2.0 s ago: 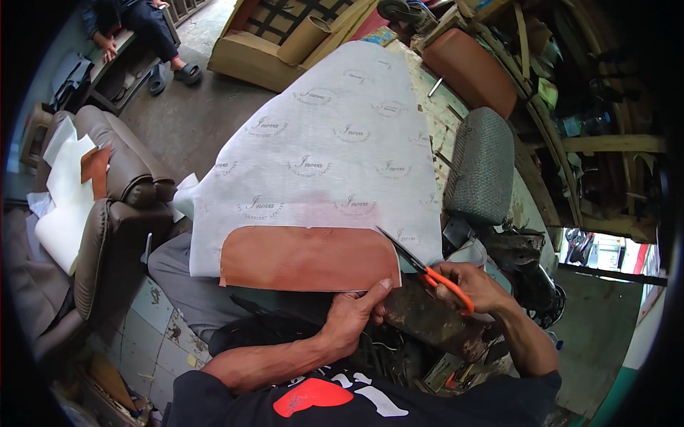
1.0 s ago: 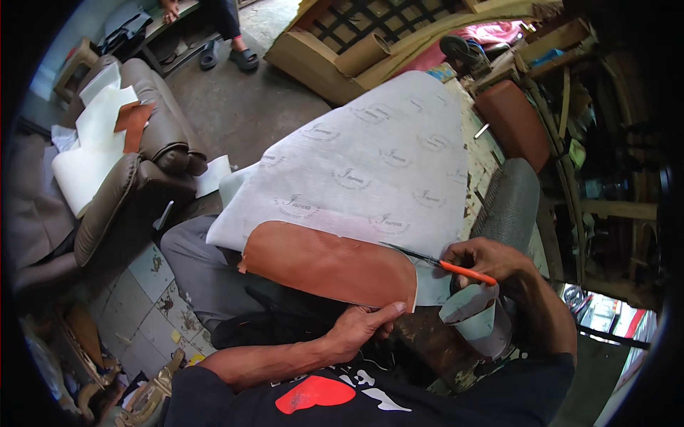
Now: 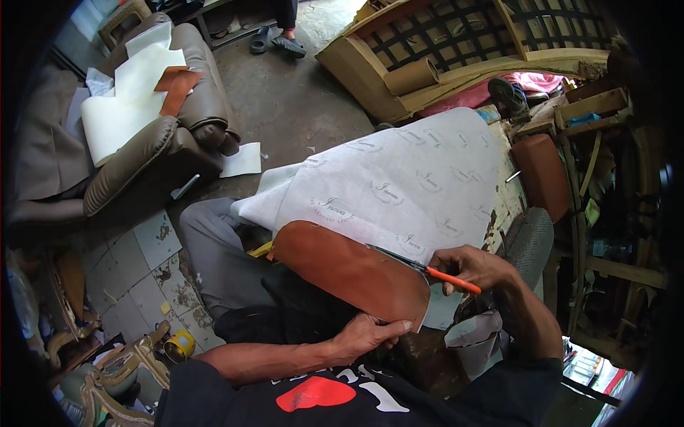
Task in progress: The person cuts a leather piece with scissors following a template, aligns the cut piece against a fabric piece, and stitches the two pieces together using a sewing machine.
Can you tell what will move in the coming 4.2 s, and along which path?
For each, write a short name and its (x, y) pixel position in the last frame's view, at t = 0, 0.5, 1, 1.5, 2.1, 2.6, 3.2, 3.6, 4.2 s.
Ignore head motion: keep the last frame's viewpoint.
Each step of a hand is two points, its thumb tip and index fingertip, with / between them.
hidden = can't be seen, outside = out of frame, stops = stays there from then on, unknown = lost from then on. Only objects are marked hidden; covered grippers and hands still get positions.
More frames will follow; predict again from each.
orange-handled scissors: (427, 270) (427, 269) (415, 261) (403, 257) (379, 245) (372, 239) (340, 230) (344, 204) (483, 198)
rounded brown leather piece: (351, 273) (345, 265) (340, 264) (335, 267) (324, 263) (312, 257) (297, 252) (286, 257) (187, 231)
large white-backed leather sheet: (395, 192) (395, 192) (395, 192) (395, 192) (395, 192) (395, 192) (395, 192) (395, 192) (418, 185)
left hand: (408, 326)/(407, 330) (315, 270)/(321, 261) (316, 267)/(322, 262) (312, 268)/(320, 262) (306, 270)/(316, 263) (284, 251)/(294, 241) (280, 247)/(283, 228) (280, 261)/(287, 244) (184, 237)/(185, 221)
right hand: (438, 297)/(433, 280) (436, 296)/(431, 278) (423, 288)/(422, 275) (411, 280)/(407, 266) (387, 268)/(385, 256) (380, 266)/(376, 252) (353, 257)/(351, 244) (343, 235)/(358, 212) (472, 196)/(488, 208)

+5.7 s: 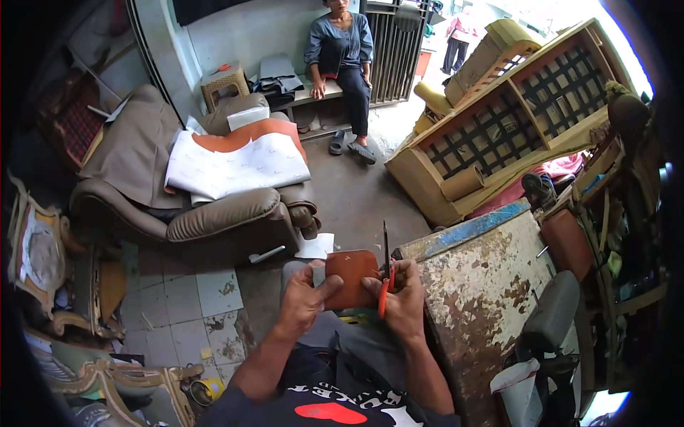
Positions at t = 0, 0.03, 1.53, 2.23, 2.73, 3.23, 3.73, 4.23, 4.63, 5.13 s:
orange-handled scissors: (387, 278) (387, 275) (492, 314) (507, 331) stops
rounded brown leather piece: (351, 280) (351, 283) (376, 292) (469, 322) (451, 321) (449, 318) (450, 321) (452, 322) (456, 311) (452, 325)
left hand: (340, 274)/(340, 266) (336, 274)/(337, 265) (370, 288)/(374, 290) (447, 346)/(456, 340) (449, 314)/(459, 290) (440, 332)/(452, 318) (440, 332)/(451, 319) (443, 330)/(451, 318) (455, 318)/(462, 295) (429, 341)/(449, 333)
right hand: (367, 282)/(389, 271) (369, 280)/(391, 270) (489, 325)/(502, 321) (456, 361)/(463, 348) (454, 336)/(448, 341) (457, 331)/(450, 337) (454, 334)/(449, 342) (460, 300)/(469, 282) (470, 299)/(475, 290) (444, 360)/(449, 351)

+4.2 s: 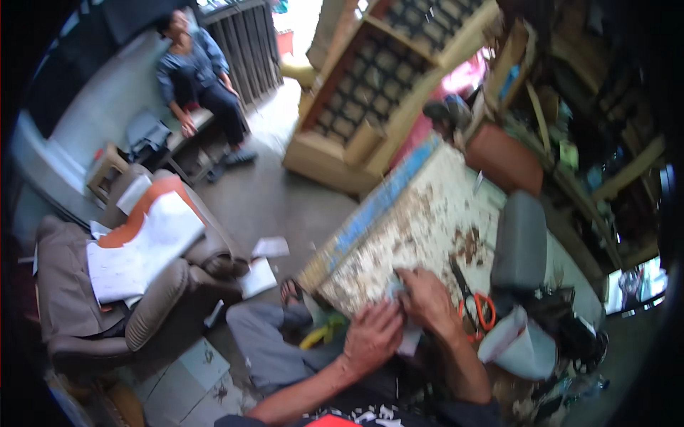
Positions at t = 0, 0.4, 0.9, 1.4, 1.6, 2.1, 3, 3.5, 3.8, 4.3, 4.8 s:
orange-handled scissors: (470, 300) (470, 300) (470, 300) (470, 300) (469, 300) (416, 406) (403, 394) (406, 391) (406, 390) (404, 395) (408, 391)
left hand: (399, 330)/(401, 316) (401, 322)/(393, 302) (387, 351)/(404, 335) (407, 351)/(421, 324) (411, 354)/(424, 324) (412, 354)/(419, 329) (407, 364)/(418, 357) (407, 361)/(416, 359) (402, 361)/(415, 360) (397, 364)/(411, 363) (389, 370)/(402, 371)
right hand: (402, 293)/(403, 270) (407, 299)/(408, 286) (416, 358)/(415, 350) (441, 354)/(443, 342) (468, 321)/(481, 301) (399, 411)/(402, 408) (394, 397)/(383, 399) stops

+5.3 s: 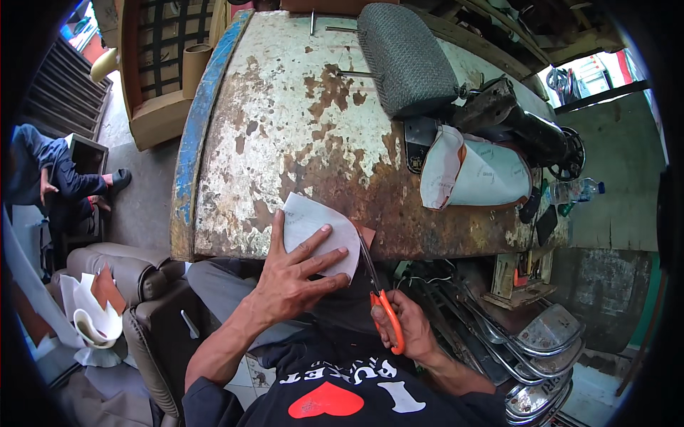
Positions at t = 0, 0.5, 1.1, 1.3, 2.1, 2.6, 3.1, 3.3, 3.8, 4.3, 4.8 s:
orange-handled scissors: (377, 292) (383, 285) (390, 282) (388, 284) (392, 274) (343, 221) (336, 209) (353, 223) (344, 273) (341, 304) (354, 299)
rounded brown leather piece: (321, 233) (318, 240) (317, 241) (317, 241) (316, 243) (306, 229) (308, 232) (323, 252) (312, 295) (313, 310) (318, 314)
left hand: (321, 287)/(343, 282) (308, 300)/(334, 291) (310, 296)/(324, 295) (309, 297)/(321, 297) (305, 294)/(318, 296) (301, 285)/(312, 279) (310, 286)/(317, 280) (312, 247)/(304, 208) (299, 268)/(294, 253) (319, 296)/(320, 277) (310, 292)/(315, 276)
right hand: (368, 308)/(372, 305) (373, 310)/(383, 301) (381, 310)/(395, 297) (379, 311)/(391, 298) (369, 274)/(386, 265) (340, 242)/(365, 220) (333, 232)/(353, 211) (337, 253)/(355, 221) (331, 288)/(353, 251) (331, 312)/(355, 273) (345, 312)/(367, 267)

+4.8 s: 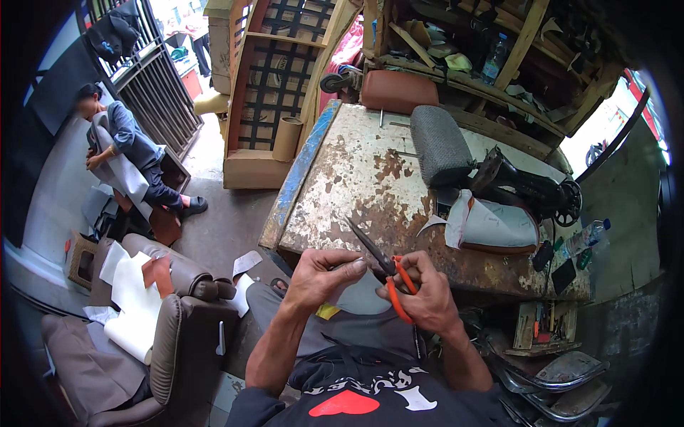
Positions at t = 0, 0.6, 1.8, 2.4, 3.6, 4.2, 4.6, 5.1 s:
orange-handled scissors: (389, 270) (415, 284) hidden (540, 327) stops
rounded brown leather piece: (361, 291) (360, 293) (374, 310) (379, 202) (423, 289) (402, 302) (423, 268) (436, 279)
grey fabric headrest: (440, 146) (440, 146) (440, 146) (442, 147) (435, 222) stops
left hand: (362, 265)/(365, 262) (370, 275)/(371, 267) (369, 268)/(361, 287) (398, 164)/(391, 152) (457, 235)/(452, 236) (403, 216)/(408, 232) (400, 267)/(394, 221) (419, 269)/(421, 234)
right hand: (381, 294)/(401, 266) (413, 315)/(426, 276) (545, 302)/(552, 302) (430, 254)/(435, 235) (456, 263)/(478, 238) (413, 284)/(413, 265) (447, 241)/(449, 232) (438, 253)/(439, 248)

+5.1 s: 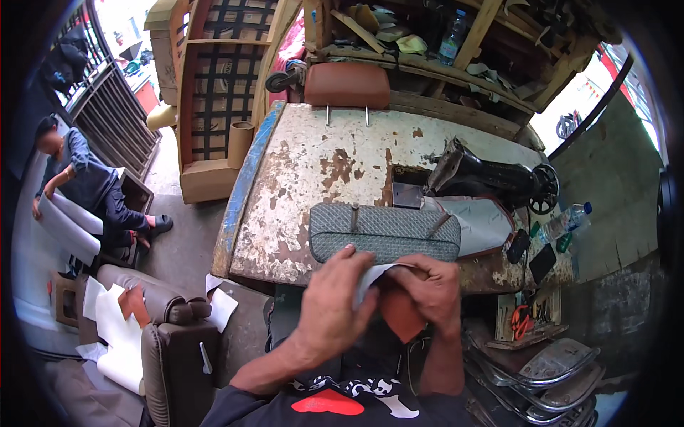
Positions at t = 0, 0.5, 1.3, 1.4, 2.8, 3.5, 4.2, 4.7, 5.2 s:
rounded brown leather piece: (391, 299) (372, 275) (381, 251) (380, 254) (388, 241) (385, 234) (300, 186) (309, 178) (306, 251)
grey fabric headrest: (385, 233) (385, 233) (380, 221) (384, 225) (390, 212) (397, 207) (308, 158) (323, 140) (323, 140)
left hand: (371, 290)/(367, 255) (354, 264)/(356, 257) (327, 236)/(323, 229) (331, 230)/(325, 222) (307, 215)/(302, 213) (304, 208)/(298, 214) (233, 174)/(232, 178) (251, 161)/(248, 168) (255, 232)/(246, 217)
right hand: (393, 270)/(395, 262) (373, 288)/(379, 262) (430, 268)/(437, 270) (432, 269)/(440, 271) (449, 264)/(444, 270) (449, 256)/(444, 259) (361, 190)/(361, 185) (364, 203)/(369, 202) (452, 246)/(459, 241)

